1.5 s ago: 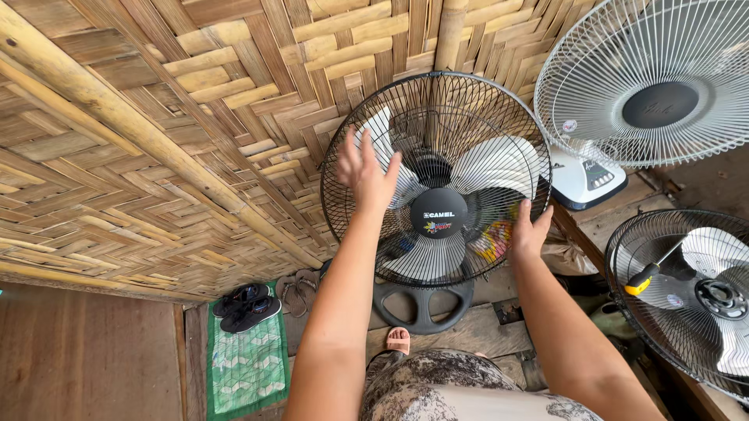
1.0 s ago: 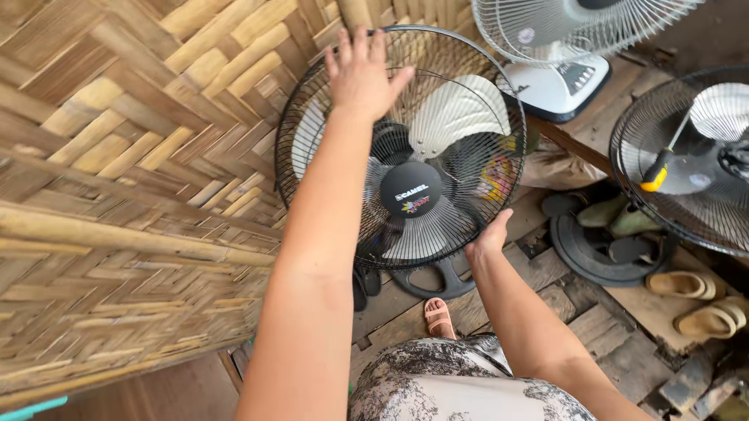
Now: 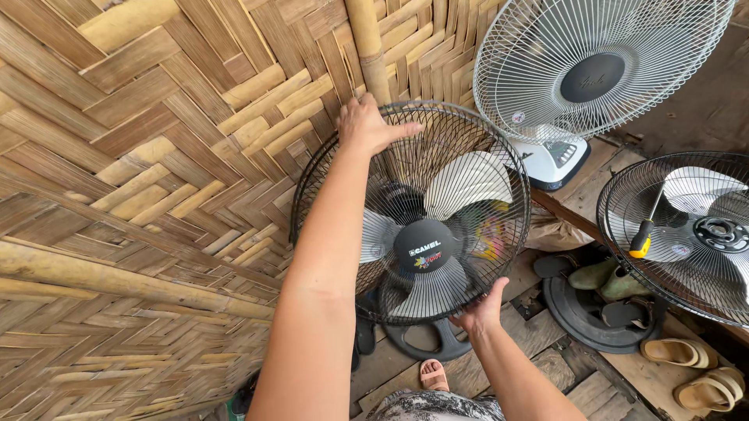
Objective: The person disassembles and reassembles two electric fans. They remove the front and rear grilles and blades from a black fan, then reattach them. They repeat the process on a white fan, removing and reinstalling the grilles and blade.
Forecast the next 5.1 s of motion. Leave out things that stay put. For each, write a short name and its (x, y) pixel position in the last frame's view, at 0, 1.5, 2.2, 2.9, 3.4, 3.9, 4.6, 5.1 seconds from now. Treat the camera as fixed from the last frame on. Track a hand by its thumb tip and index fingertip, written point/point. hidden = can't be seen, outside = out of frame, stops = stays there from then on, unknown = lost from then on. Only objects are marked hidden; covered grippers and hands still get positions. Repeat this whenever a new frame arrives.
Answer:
black wire front fan grille: (417, 222) (631, 332) outside outside outside outside outside outside
left hand: (421, 133)/(370, 104) (748, 279)/(663, 273) outside outside outside outside outside outside
right hand: (510, 278)/(468, 274) outside/(654, 389) outside outside outside outside outside outside

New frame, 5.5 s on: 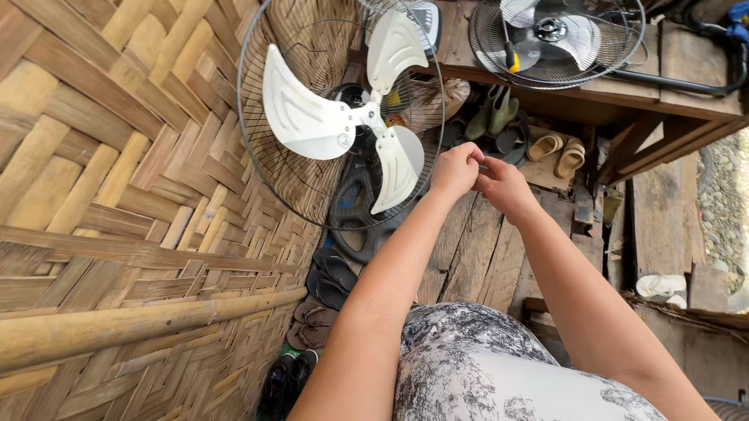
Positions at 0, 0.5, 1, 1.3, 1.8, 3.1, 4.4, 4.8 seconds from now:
black stand fan with rear grille: (348, 105) (348, 105) (348, 105) (348, 105) (321, 102) (299, 112) (308, 119) (308, 119)
left hand: (469, 161)/(477, 159) (377, 121)/(377, 119) (331, 86)/(329, 83) (270, 65)/(260, 58) (237, 42)/(197, 23) (282, 104)/(257, 78) outside (496, 17)/outside
right hand: (473, 177)/(470, 164) (382, 128)/(376, 119) (346, 72)/(336, 58) (293, 49)/(276, 29) (258, 27)/outside (329, 54)/(284, 39) outside (496, 11)/(495, 11)

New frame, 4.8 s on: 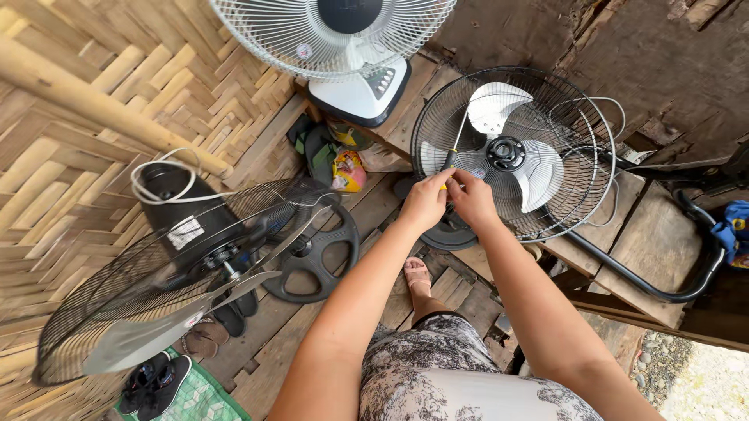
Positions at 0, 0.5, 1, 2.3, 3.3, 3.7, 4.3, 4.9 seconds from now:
silver three-wing fan blade: (234, 281) (234, 281) (234, 281) (234, 269) (260, 259) stops
yellow and black screwdriver: (451, 159) (462, 146) (473, 149) (213, 273) (235, 250) (244, 251) (232, 255) (234, 250)
left hand: (445, 188)/(451, 166) (460, 160)/(448, 162) (462, 146)/(463, 156) (236, 268)/(241, 260) (247, 272)/(238, 264) (250, 276)/(245, 264) (250, 272)/(242, 264) (253, 267)/(246, 259)
right hand: (448, 178)/(449, 172) (461, 180)/(464, 158) (460, 175)/(462, 159) (206, 310)/(209, 267) (240, 264)/(226, 230) (248, 262)/(238, 232) (233, 266)/(224, 235) (235, 260)/(225, 231)

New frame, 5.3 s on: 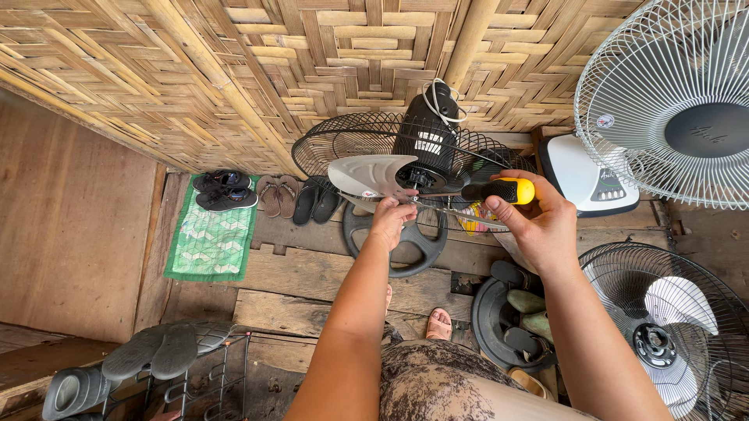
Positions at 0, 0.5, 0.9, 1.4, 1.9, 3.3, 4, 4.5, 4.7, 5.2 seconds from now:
yellow and black screwdriver: (485, 192) (484, 192) (487, 193) (483, 193) (481, 195) (475, 191) (464, 185) (463, 187) (451, 198) (451, 191)
left hand: (415, 205)/(415, 194) (411, 201)/(415, 196) (410, 196)/(416, 194) (410, 192)/(416, 197) (410, 193)/(415, 197) (410, 191)/(415, 195) (413, 187)/(415, 193) (411, 188)/(412, 192) (408, 186)/(409, 193) (405, 186)/(407, 194)
right hand: (490, 201)/(501, 175) (490, 202)/(501, 178) (493, 202)/(504, 178) (489, 202)/(505, 180) (479, 197)/(513, 197) (476, 196)/(501, 187) (453, 184)/(470, 175) (464, 189)/(473, 182) (459, 210)/(459, 199) (449, 202)/(459, 169)

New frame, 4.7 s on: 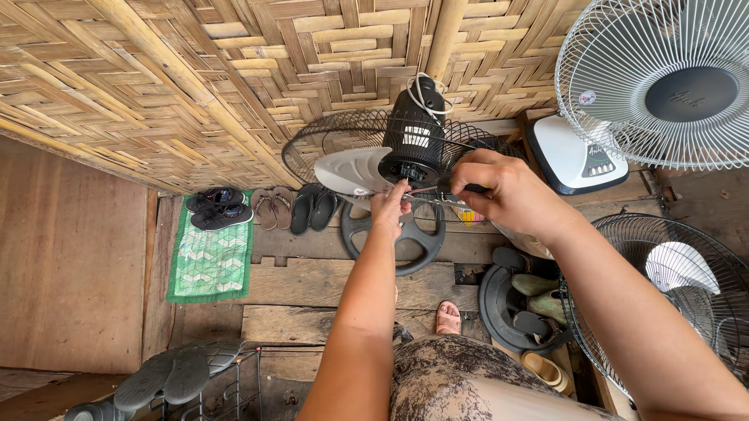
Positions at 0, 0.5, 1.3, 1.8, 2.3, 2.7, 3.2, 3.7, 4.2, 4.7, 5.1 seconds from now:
yellow and black screwdriver: (452, 184) (451, 176) (464, 164) (456, 172) (456, 168) (458, 167) (457, 163) (453, 169) (445, 162) stops
right hand: (460, 194)/(459, 183) (450, 187)/(457, 153) (475, 172)/(478, 139) (467, 181)/(467, 149) (464, 178)/(466, 148) (466, 175)/(467, 145) (459, 168)/(469, 137) (466, 174)/(462, 138) (439, 169)/(456, 132) (462, 178)/(447, 151) (443, 176)/(454, 155)

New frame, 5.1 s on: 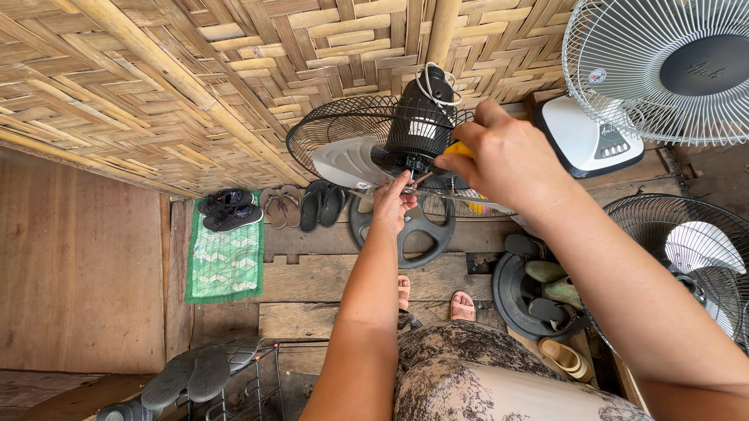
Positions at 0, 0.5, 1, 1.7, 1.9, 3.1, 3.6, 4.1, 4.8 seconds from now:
silver three-wing fan blade: (408, 188) (407, 188) (406, 188) (398, 197) (397, 203) (407, 210) (447, 247) (519, 303) outside
yellow and black screwdriver: (449, 157) (444, 155) (454, 156) (462, 155) (482, 161) (488, 196) (546, 267) (636, 377) outside
left hand: (406, 172)/(409, 181) (404, 173)/(408, 182) (405, 173)/(407, 181) (395, 180)/(398, 189) (397, 185)/(397, 193) (425, 200)/(408, 195) (464, 250)/(456, 254) (536, 311)/(519, 308) outside
right hand: (448, 164)/(458, 142) (451, 167)/(429, 144) (458, 169)/(446, 139) (478, 161)/(469, 138) (487, 170)/(484, 143) (491, 198)/(487, 180) (545, 271)/(566, 245) (632, 379)/(664, 371) outside

